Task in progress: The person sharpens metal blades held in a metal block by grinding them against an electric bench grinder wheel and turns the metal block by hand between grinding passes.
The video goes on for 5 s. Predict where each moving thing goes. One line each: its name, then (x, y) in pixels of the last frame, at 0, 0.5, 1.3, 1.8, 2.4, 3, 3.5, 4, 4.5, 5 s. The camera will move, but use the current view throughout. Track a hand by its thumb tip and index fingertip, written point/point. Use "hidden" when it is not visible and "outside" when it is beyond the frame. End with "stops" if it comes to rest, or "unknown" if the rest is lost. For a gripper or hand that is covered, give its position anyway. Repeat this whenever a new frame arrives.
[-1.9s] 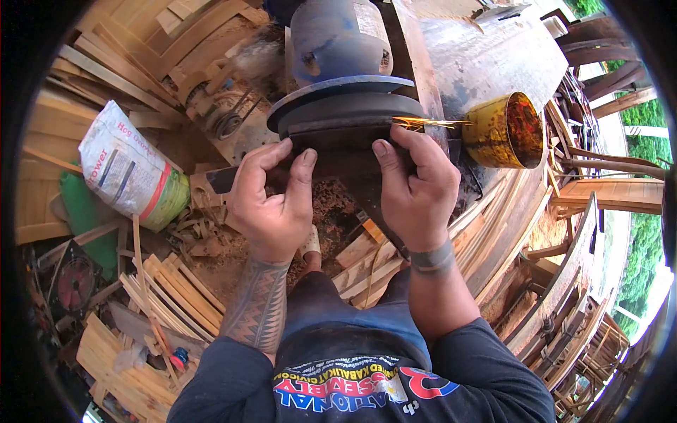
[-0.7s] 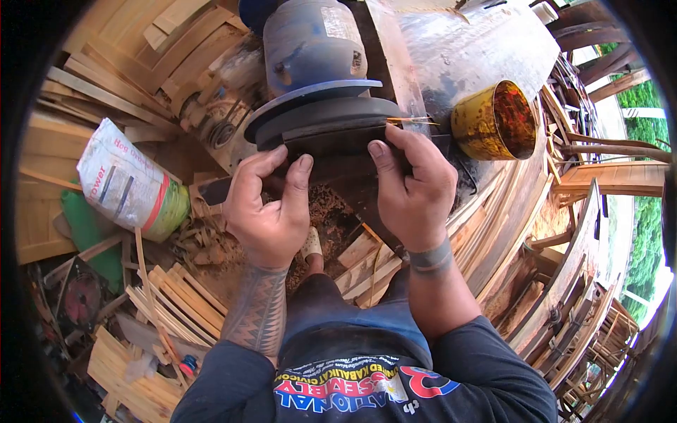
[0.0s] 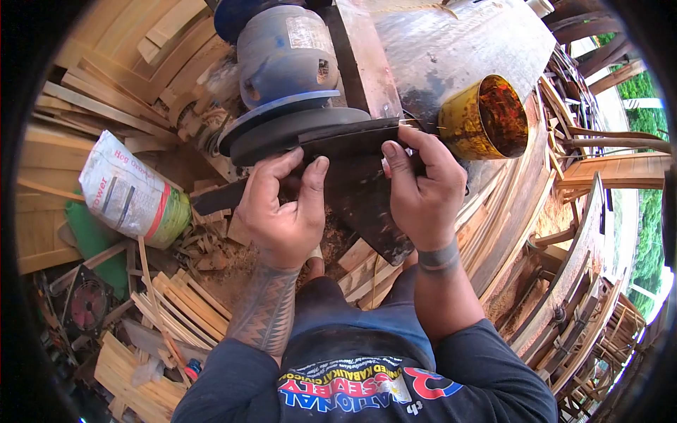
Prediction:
metal block holding blades: (349, 142) (377, 138) (426, 340) outside outside outside (412, 410) outside outside outside
left hand: (322, 161)/(299, 154) (347, 155)/(328, 149) (385, 373)/(371, 382) outside outside outside outside outside outside outside
right hand: (388, 145)/(398, 133) (415, 143)/(424, 131) (459, 316)/(471, 294) (337, 403)/(336, 375) (315, 412)/(309, 387) (382, 380)/(370, 345) (445, 355)/(426, 309) (411, 410)/(397, 399) (370, 417)/(348, 402) (372, 403)/(359, 384)

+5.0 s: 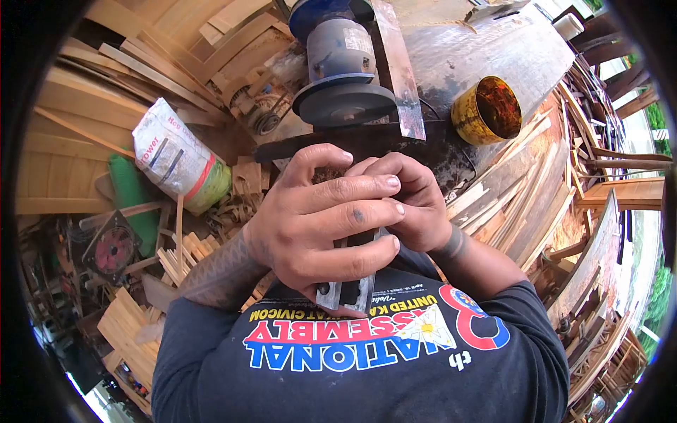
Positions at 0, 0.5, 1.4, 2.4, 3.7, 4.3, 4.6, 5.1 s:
metal block holding blades: (350, 249) (366, 230) (376, 234) (393, 236) (361, 244) (329, 230) (324, 226) (358, 255)
left hand: (367, 286)/(380, 247) (391, 285)/(402, 246) (391, 287)/(399, 287) (396, 311)/(426, 278) (370, 224)/(361, 240) (350, 226)/(346, 236) (341, 218)/(342, 228) (397, 244)/(402, 258)
right hand: (375, 207)/(369, 188) (387, 189)/(376, 168) (390, 198)/(374, 177) (397, 206)/(390, 185) (359, 258)/(381, 261) (343, 250)/(355, 249) (337, 240)/(343, 233) (377, 262)/(394, 259)

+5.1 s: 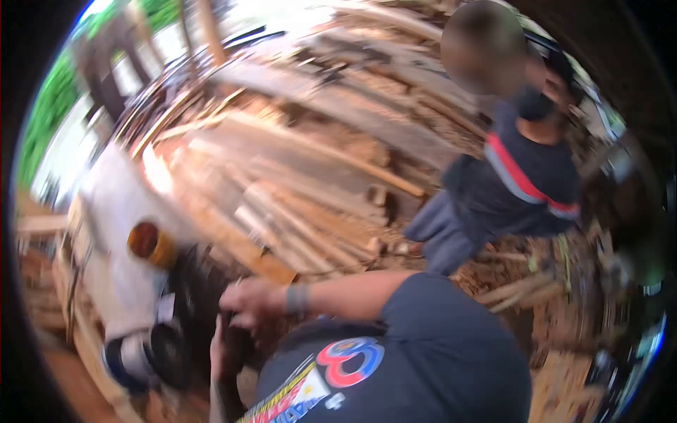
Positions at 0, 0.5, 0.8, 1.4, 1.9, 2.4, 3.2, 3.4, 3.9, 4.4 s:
metal block holding blades: (237, 336) (238, 298) (233, 303) (224, 303) (235, 311) (254, 310) (258, 313) (265, 314) (233, 319) (218, 314)
left hand: (218, 312)/(237, 301) (210, 284)/(245, 279) (205, 294)/(233, 280) (221, 299)/(222, 298) (235, 307)/(237, 309) (255, 307)/(246, 299) (265, 309)/(262, 310) (270, 312)/(266, 311) (225, 314)/(234, 309) (192, 314)/(210, 297)
right hand: (236, 323)/(233, 310) (254, 282)/(241, 285) (248, 300)/(241, 288) (248, 314)/(255, 316) (256, 323)/(268, 320) (263, 325)/(273, 332) (275, 332)/(269, 331) (287, 333)/(285, 331) (275, 328)/(268, 325) (244, 318)/(236, 316)

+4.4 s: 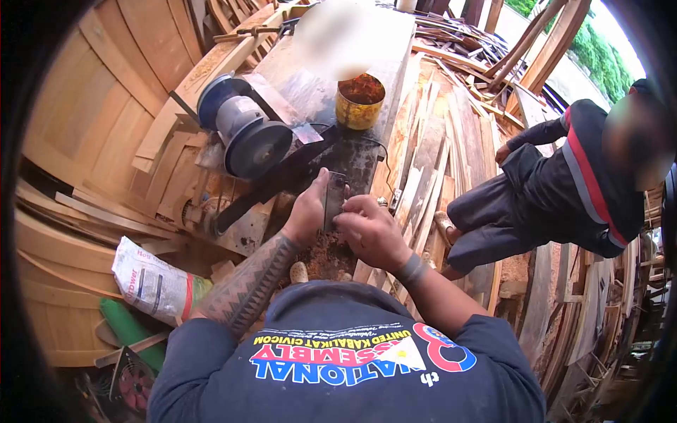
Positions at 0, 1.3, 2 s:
metal block holding blades: (333, 201) (339, 200) (339, 225)
left hand: (320, 170)/(346, 185) (323, 175)/(351, 197) (330, 191)/(356, 208)
right hand: (342, 232)/(342, 223) (344, 222)/(352, 200) (349, 233)/(353, 212)

